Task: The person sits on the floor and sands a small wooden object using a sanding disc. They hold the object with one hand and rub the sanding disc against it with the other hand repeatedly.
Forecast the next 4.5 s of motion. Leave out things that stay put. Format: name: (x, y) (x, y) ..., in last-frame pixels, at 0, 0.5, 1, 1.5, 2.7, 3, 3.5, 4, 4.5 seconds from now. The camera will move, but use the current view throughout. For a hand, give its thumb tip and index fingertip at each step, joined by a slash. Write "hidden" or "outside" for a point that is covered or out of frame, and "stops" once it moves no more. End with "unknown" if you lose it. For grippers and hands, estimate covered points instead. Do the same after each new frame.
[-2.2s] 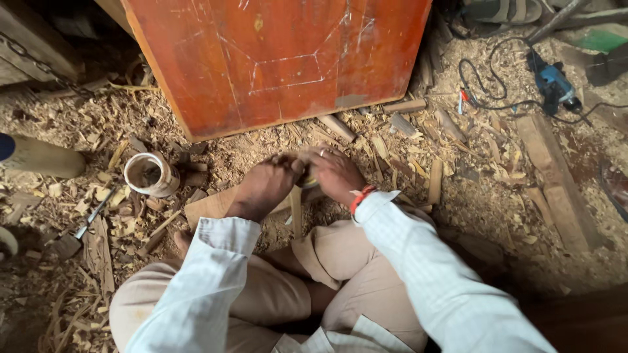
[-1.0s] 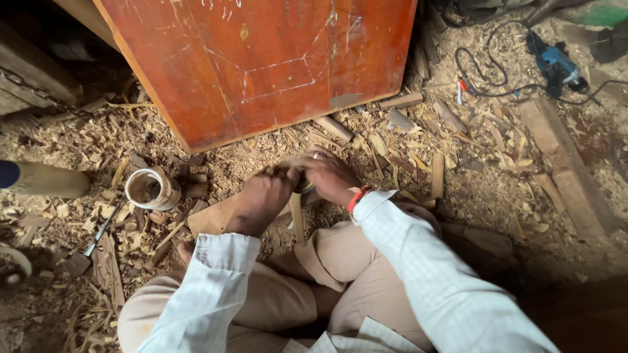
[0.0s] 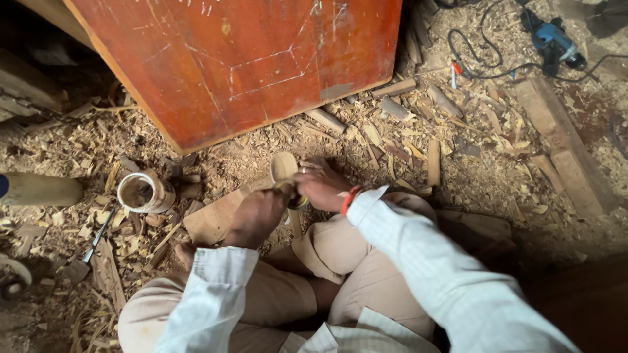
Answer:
round sanding disc: (293, 193) (294, 191) (294, 177) (288, 178) (284, 181) (292, 186) (288, 181) (296, 185) (304, 205)
left hand: (274, 190)/(277, 178) (277, 185)/(281, 175) (272, 192)/(278, 181) (272, 191)/(276, 179) (277, 190)/(277, 180) (276, 195)/(279, 183) (272, 190)/(277, 177) (280, 192)/(284, 180) (291, 220)/(295, 213)
right hand: (305, 183)/(293, 189) (309, 186)/(299, 192) (308, 184)/(299, 184) (305, 178)/(297, 182) (301, 184)/(290, 178) (301, 183)/(282, 177) (301, 181)/(293, 174) (307, 184)/(303, 188) (305, 239)/(317, 180)

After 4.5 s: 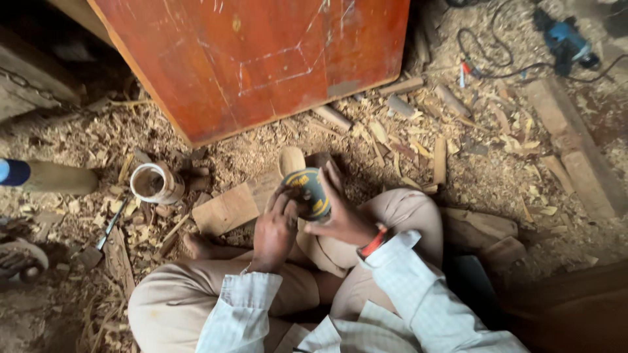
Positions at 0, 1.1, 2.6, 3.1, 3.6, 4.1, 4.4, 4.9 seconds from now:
round sanding disc: (305, 193) (303, 183) (301, 175) (293, 173) (296, 180) (297, 175) (299, 183) (296, 171)
left hand: (292, 208)/(295, 201) (278, 196)/(284, 180) (299, 187)/(279, 173) (296, 190)/(282, 173) (295, 195)/(290, 199) (295, 189)/(292, 181) (297, 188)/(288, 172) (293, 182)/(281, 158)
right hand: (306, 227)/(318, 168) (319, 191)/(304, 167) (306, 170)/(304, 157) (299, 169)/(293, 158) (298, 167)/(292, 161) (303, 166)/(299, 158) (303, 177)/(303, 168) (305, 163)/(307, 156)

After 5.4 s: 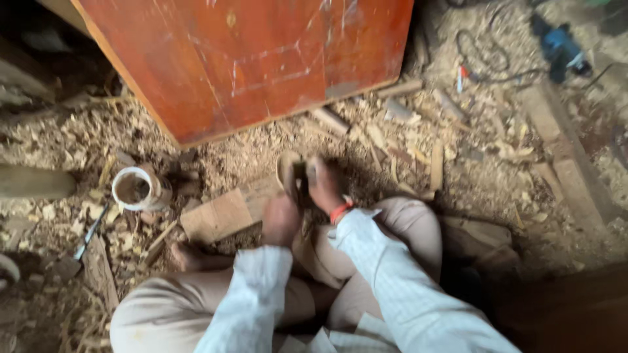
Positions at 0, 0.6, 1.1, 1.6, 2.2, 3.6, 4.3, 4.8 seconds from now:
round sanding disc: (301, 178) (305, 186) (288, 203) (296, 175) (283, 185) (318, 170) (306, 208) (307, 211)
wooden spoon: (287, 169) (287, 169) (287, 169) (274, 196) (277, 166) (283, 172) (290, 168) (290, 168)
left hand: (300, 193)/(292, 191) (301, 193)/(295, 196) (279, 201)/(267, 189) (280, 210)/(272, 203) (294, 222)/(291, 217) (273, 195)/(297, 194) (311, 221)/(291, 196) (326, 246)/(283, 180)
right hand: (310, 171)/(312, 167) (308, 178)/(306, 177) (305, 219)/(298, 192) (304, 183)/(296, 168) (296, 186)/(284, 181) (323, 180)/(316, 187) (330, 196)/(304, 195) (324, 200)/(300, 194)

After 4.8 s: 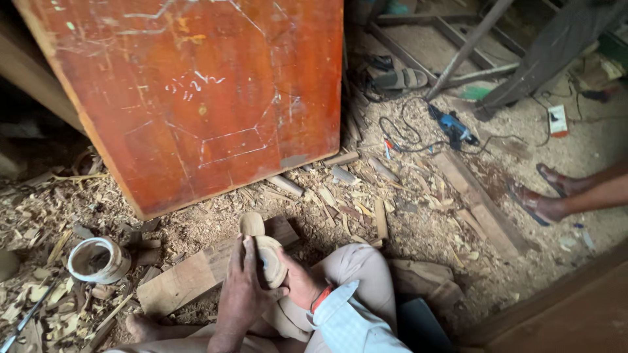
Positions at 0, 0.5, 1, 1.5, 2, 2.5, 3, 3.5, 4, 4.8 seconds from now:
round sanding disc: (267, 262) (253, 265) (274, 245) (258, 255) (267, 254) (279, 237) (267, 243) (251, 233) (255, 239) (255, 231)
wooden spoon: (252, 226) (252, 226) (247, 237) (248, 225) (249, 248) (244, 232) (252, 253) stops
left hand: (286, 293)/(244, 234) (226, 257)/(258, 259) (237, 256)/(241, 243) (238, 254)/(239, 248) (256, 266)/(266, 266) (252, 275)/(243, 243) (242, 252)/(248, 239) (244, 247)/(242, 234) (245, 241)/(246, 230) (244, 238)/(244, 226)
right hand: (282, 250)/(261, 249) (257, 299)/(254, 247) (293, 237)/(269, 238) (288, 243)/(259, 245) (258, 290)/(261, 251) (266, 252)/(274, 237) (282, 247)/(264, 235) (265, 233)/(254, 222) (265, 232)/(260, 228) (264, 223)/(261, 227)

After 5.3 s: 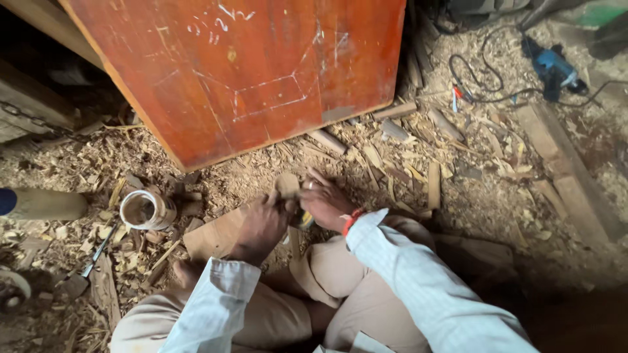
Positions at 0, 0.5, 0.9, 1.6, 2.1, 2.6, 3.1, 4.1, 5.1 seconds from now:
left hand: (283, 211)/(288, 198) (280, 210)/(282, 204) (282, 213)/(287, 200) (284, 211)/(287, 199) (284, 208)/(287, 204) (282, 207)/(288, 203) (283, 212)/(288, 202) (288, 216)/(288, 208) (290, 213)/(291, 212)
right hand: (308, 201)/(303, 199) (318, 206)/(310, 212) (308, 206)/(305, 209) (314, 202)/(304, 205) (317, 209)/(309, 209) (319, 205)/(314, 211) (309, 203)/(299, 204) (316, 208)/(304, 208) (322, 207)/(306, 211)

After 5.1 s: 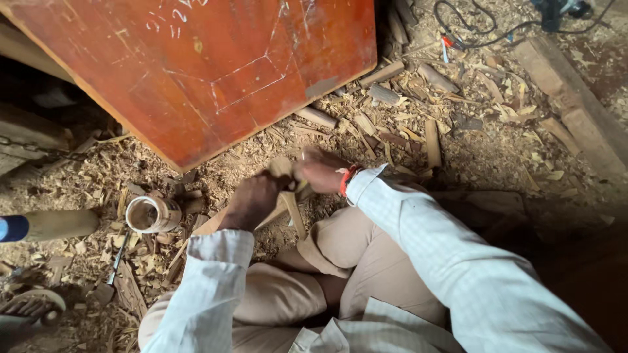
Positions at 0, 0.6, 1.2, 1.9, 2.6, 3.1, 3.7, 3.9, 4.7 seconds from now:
round sanding disc: (294, 179) (286, 170) (287, 182) (289, 173) (292, 173) (290, 170) (289, 184) (290, 172) (294, 177)
left hand: (278, 182)/(280, 181) (267, 181)/(268, 176) (274, 187)/(272, 185) (269, 180)/(269, 173) (279, 185)/(279, 178) (278, 178)/(277, 172) (277, 183)/(275, 172) (278, 183)/(277, 172) (280, 187)/(280, 186)
right hand: (311, 170)/(296, 177) (298, 164)/(294, 167) (310, 177)/(301, 183) (307, 169)/(295, 170) (307, 172)/(299, 174) (302, 167)/(294, 168) (295, 166)/(291, 169) (300, 164)/(295, 169) (314, 172)/(303, 175)

